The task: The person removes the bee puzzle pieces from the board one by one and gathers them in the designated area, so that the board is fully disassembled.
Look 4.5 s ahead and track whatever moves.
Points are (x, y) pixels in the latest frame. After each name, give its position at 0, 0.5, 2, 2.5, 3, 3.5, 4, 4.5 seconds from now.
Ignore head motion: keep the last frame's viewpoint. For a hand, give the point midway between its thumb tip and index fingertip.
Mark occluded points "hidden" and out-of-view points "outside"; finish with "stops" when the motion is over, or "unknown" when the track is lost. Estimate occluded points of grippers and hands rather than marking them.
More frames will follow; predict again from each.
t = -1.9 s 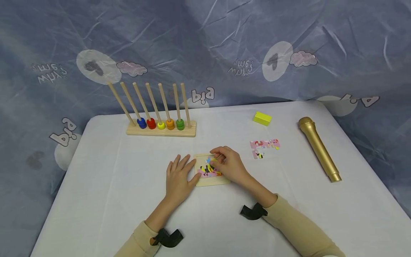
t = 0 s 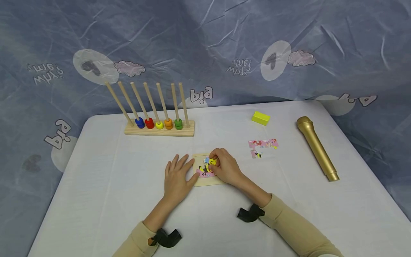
puzzle piece with blue wing and bee stripes: (207, 163) (206, 162) (269, 149) (267, 151) stops
right hand: (214, 163) (213, 160) (276, 147) (275, 149) (274, 150) stops

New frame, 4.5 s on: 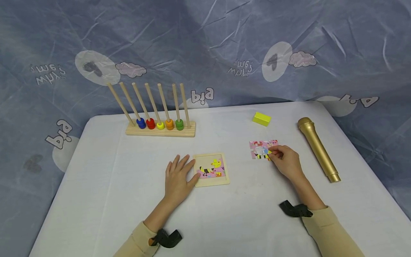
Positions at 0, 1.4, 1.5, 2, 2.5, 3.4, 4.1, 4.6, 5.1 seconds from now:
puzzle piece with yellow bee face: (218, 163) (218, 163) (217, 163) (217, 163) (218, 164) (218, 164) (218, 163) (220, 159) (260, 149)
right hand: (275, 153) (224, 158) (223, 159) (224, 161) (225, 163) (226, 161) (226, 160) (228, 156) (267, 144)

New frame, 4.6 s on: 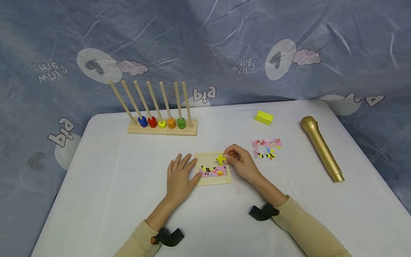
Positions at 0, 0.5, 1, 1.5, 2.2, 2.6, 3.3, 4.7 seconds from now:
puzzle piece with yellow bee face: (222, 158) (262, 149) (283, 151) (281, 151) stops
right hand: (230, 155) (269, 144) (292, 147) (291, 148) (288, 149) (287, 150) (293, 145) (209, 166)

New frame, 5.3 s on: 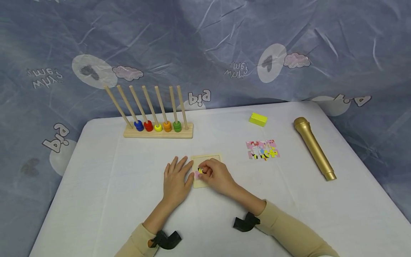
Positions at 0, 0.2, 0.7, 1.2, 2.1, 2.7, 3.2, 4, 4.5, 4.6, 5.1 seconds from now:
pink corner puzzle piece with bee tail: (199, 174) (199, 174) (199, 174) (199, 174) (200, 170) (247, 159) (255, 162) (254, 164) (254, 164) (254, 164) hidden
right hand: (204, 173) (205, 174) (205, 176) (206, 176) (207, 168) (253, 157) (263, 160) (262, 163) (262, 163) (263, 162) (252, 157)

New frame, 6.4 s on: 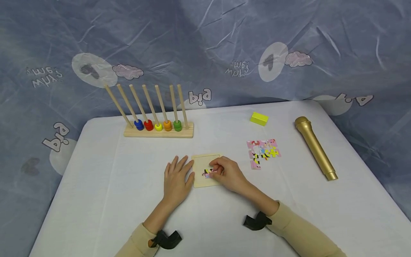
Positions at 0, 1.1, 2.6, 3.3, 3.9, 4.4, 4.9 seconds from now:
pink edge puzzle piece with bee legs: (209, 173) (210, 174) (240, 162) (270, 161) (267, 163) stops
right hand: (215, 171) (216, 174) (247, 159) (278, 158) (276, 161) (276, 162) (277, 158)

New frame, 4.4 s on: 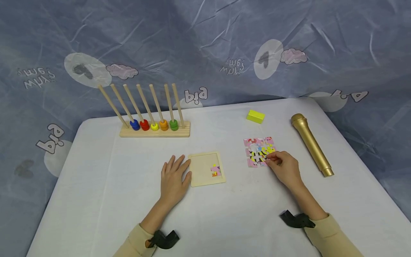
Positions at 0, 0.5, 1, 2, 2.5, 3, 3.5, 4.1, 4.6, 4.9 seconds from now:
pink corner puzzle piece with orange honey pot: (216, 171) (216, 171) (216, 171) (216, 172) (216, 171) (216, 172) (220, 168) (277, 155) (280, 157) (277, 159)
right hand: (272, 160) (274, 156) (230, 162) (221, 171) (222, 173) (221, 171) (227, 166) (281, 154) (288, 155) (286, 156)

